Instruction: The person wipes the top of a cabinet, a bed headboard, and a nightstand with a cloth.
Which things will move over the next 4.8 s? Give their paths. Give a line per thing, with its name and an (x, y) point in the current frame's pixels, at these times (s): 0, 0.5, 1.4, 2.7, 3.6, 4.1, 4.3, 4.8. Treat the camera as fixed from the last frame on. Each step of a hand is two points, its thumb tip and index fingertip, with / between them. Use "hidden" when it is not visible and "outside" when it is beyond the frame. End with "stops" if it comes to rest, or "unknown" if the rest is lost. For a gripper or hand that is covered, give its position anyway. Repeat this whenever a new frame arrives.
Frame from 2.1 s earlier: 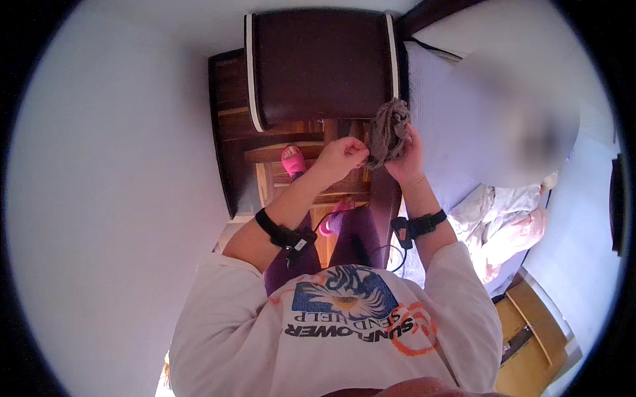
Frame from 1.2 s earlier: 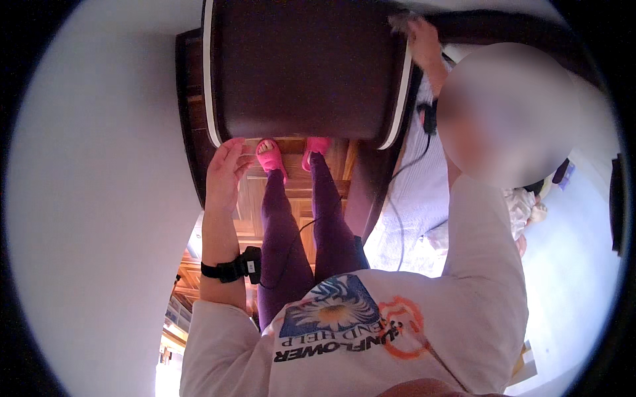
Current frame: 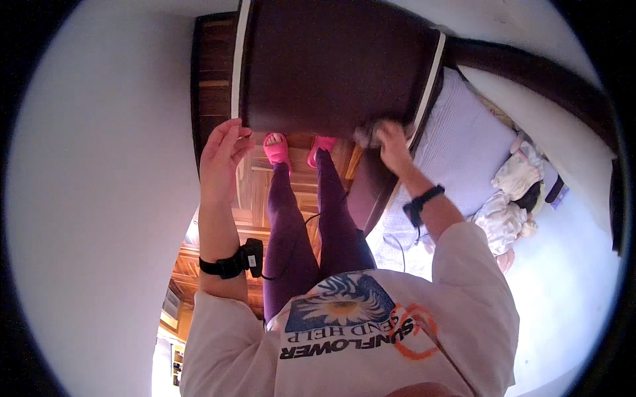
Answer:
gray-brown cleaning cloth: (376, 133) (386, 17) (327, 41) (312, 118) (260, 100) (282, 112) (267, 124) (392, 140)
left hand: (230, 128)/(237, 121) (221, 133)/(229, 126) (215, 136)/(222, 129) (185, 150)/(192, 141) (172, 171)/(179, 162) (184, 161)/(191, 154) (197, 155)/(205, 147) (189, 165)/(196, 154)
right hand: (382, 144)/(377, 135) (388, 23)/(392, 19) (318, 57)/(318, 53) (316, 140)/(306, 137) (265, 105)/(257, 107) (274, 141)/(269, 137) (277, 137)/(273, 131) (384, 162)/(379, 153)

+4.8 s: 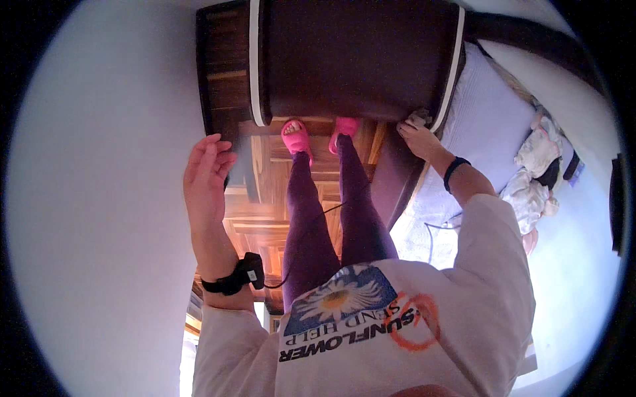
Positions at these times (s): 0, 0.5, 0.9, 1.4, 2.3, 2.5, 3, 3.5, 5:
gray-brown cleaning cloth: (417, 120) (419, 11) (415, 127) (386, 5) (321, 128) (294, 106) (416, 121) (382, 140) (352, 232)
left hand: (209, 146)/(217, 135) (217, 137)/(226, 126) (217, 132)/(226, 121) (226, 129)/(233, 119) (208, 135)/(215, 126) (205, 146)/(212, 136) (198, 150)/(207, 138) (196, 163)/(205, 149) outside
right hand: (410, 143)/(405, 135) (440, 20)/(434, 9) (404, 138)/(397, 132) (376, 23)/(379, 18) (310, 147)/(308, 146) (286, 135)/(280, 134) (403, 142)/(400, 139) (388, 141)/(390, 136) (344, 234)/(329, 225)

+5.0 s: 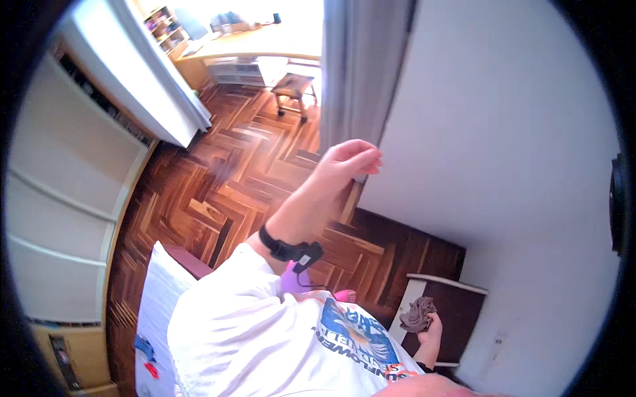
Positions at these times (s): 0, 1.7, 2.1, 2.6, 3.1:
gray-brown cleaning cloth: (418, 315) (158, 115) (131, 126) (86, 172) (68, 232)
left hand: (371, 152)/(377, 155) (35, 187)/(25, 190) (32, 191)/(23, 198) (43, 237)/(40, 241) (70, 317)/(71, 315)
right hand: (430, 311)/(425, 304) (159, 103)/(158, 108) (129, 116)/(129, 121) (83, 167)/(84, 171) (65, 227)/(66, 230)

